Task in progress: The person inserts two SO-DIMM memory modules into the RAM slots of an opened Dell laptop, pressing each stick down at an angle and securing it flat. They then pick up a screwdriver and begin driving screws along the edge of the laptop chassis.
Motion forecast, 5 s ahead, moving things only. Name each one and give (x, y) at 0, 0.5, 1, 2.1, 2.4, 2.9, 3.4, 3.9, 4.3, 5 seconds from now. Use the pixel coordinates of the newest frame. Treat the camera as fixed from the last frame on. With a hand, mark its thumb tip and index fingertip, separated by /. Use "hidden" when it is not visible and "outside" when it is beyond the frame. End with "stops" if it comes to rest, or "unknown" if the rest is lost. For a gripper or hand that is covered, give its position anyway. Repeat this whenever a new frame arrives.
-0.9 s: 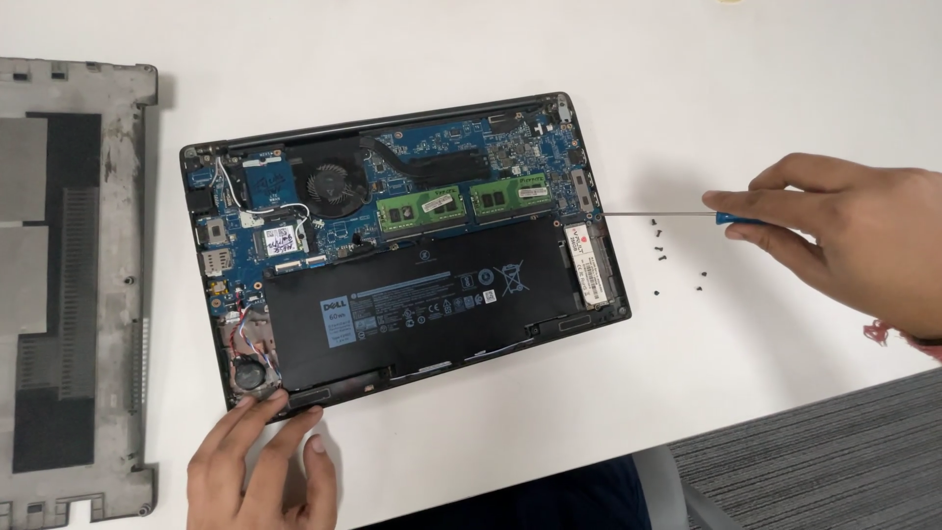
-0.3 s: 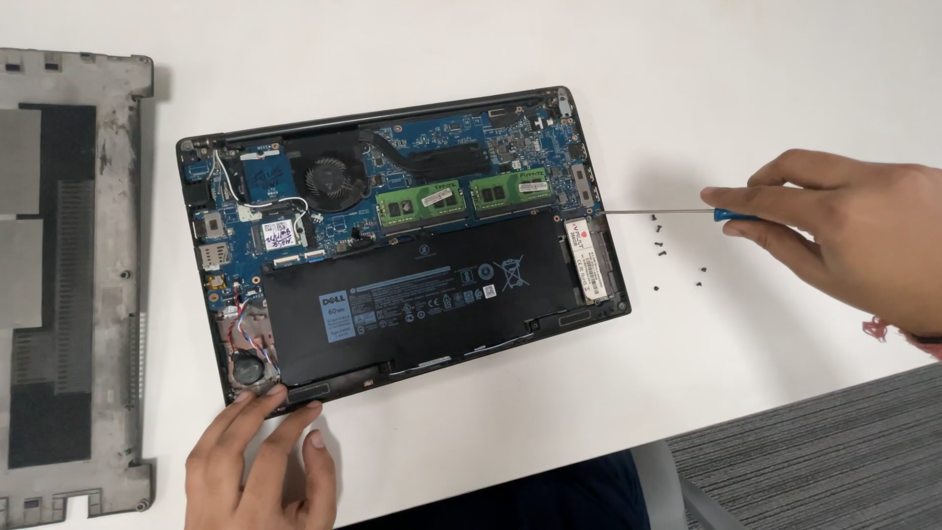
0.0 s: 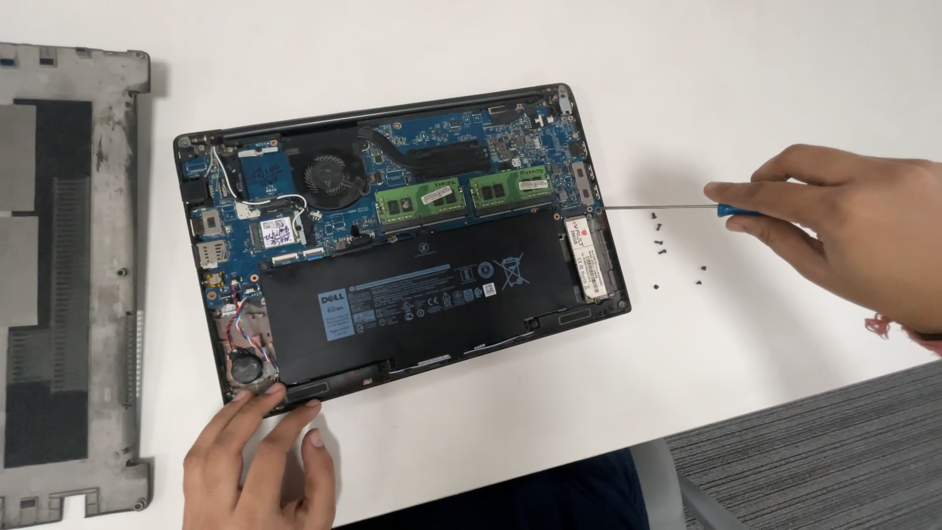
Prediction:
blue-handled screwdriver: (709, 206) (707, 205) (708, 206) (667, 168) (700, 157) (671, 161) (697, 184) (699, 186) (650, 189) (668, 170)
left hand: (309, 439)/(310, 418) (309, 438)/(310, 417) (309, 437)/(310, 416) (305, 428)/(305, 406) (314, 430)/(315, 409) (317, 429)/(318, 408) (312, 428)/(314, 406) (313, 428)/(316, 406) (316, 424)/(317, 406) (318, 421)/(322, 403)
right hand: (731, 230)/(723, 194) (730, 225)/(721, 194) (730, 228)/(722, 196) (712, 170)/(679, 175) (711, 169)/(732, 149) (683, 183)/(721, 161) (712, 203)/(743, 183) (709, 204)/(738, 180) (706, 188)/(683, 182) (718, 175)/(696, 156)

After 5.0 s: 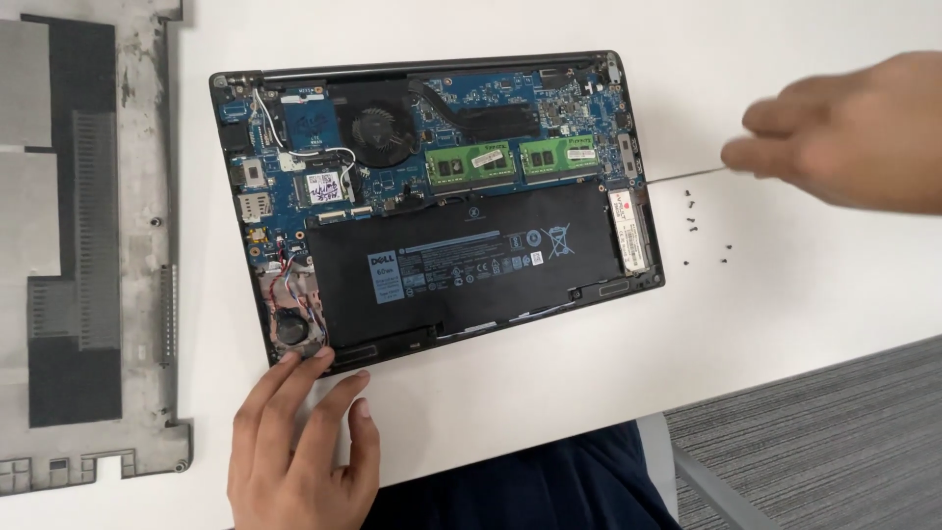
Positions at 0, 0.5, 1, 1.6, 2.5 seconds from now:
blue-handled screwdriver: (720, 169) (767, 170) (730, 174) (718, 150) (722, 165)
right hand: (772, 180)/(751, 158) (773, 196)/(817, 161) (797, 163)/(839, 156) (728, 138)/(770, 143) (740, 162)/(750, 142)

